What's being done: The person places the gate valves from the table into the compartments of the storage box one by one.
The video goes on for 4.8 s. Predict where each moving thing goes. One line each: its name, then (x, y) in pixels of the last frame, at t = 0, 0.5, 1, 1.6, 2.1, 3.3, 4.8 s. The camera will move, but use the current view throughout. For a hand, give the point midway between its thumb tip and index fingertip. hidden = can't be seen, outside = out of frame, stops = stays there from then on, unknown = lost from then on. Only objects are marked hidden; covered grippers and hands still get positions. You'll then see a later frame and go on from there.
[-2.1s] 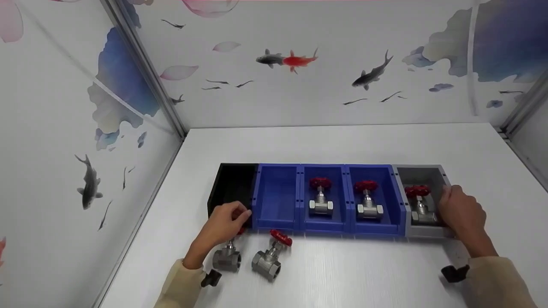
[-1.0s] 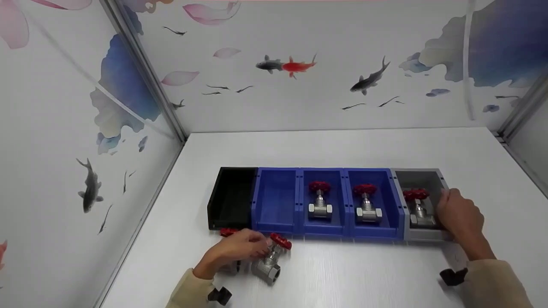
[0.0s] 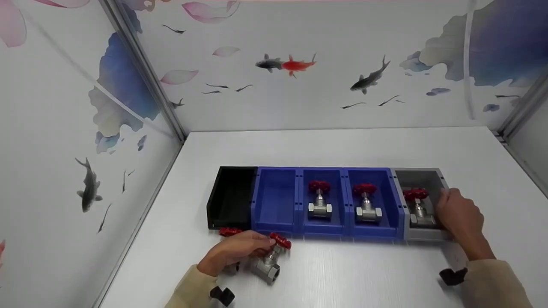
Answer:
metal gate valve with red handwheel: (271, 258) (271, 258) (270, 259) (269, 259) (269, 259) (267, 256) (270, 245)

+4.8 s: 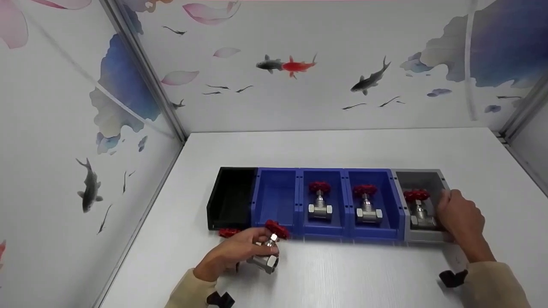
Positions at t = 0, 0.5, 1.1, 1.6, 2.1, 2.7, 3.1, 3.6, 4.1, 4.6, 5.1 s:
metal gate valve with red handwheel: (270, 246) (270, 239) (271, 233) (272, 227) (273, 220) (274, 213) (276, 210) (278, 208) (278, 205) stops
left hand: (282, 245) (281, 236) (284, 229) (284, 222) (285, 218) (286, 210) (287, 206) (288, 204) (288, 202) (290, 199) (291, 198)

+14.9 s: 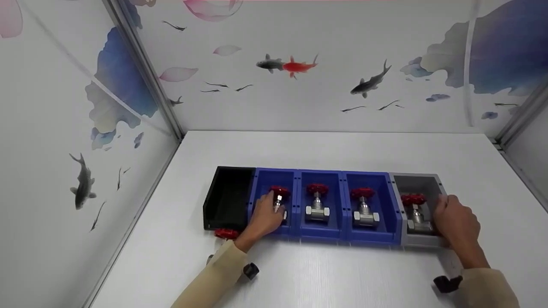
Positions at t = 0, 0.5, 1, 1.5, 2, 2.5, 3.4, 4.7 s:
left hand: (282, 198) (282, 200) (281, 203) (278, 206) (262, 214) (241, 218) (220, 233) (229, 241)

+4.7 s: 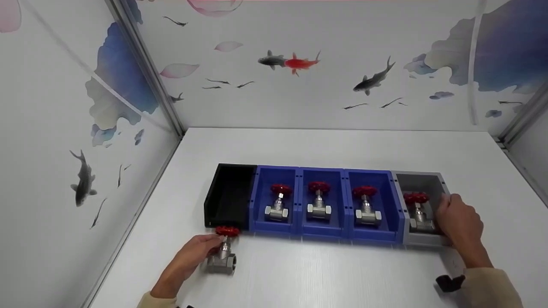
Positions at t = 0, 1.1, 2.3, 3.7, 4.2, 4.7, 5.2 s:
metal gate valve with red handwheel: (224, 251) (223, 252) (221, 252) (219, 242) (220, 233) (221, 223) (223, 215)
left hand: (230, 239) (232, 240) (231, 238) (231, 231) (233, 228) (231, 218) (232, 211)

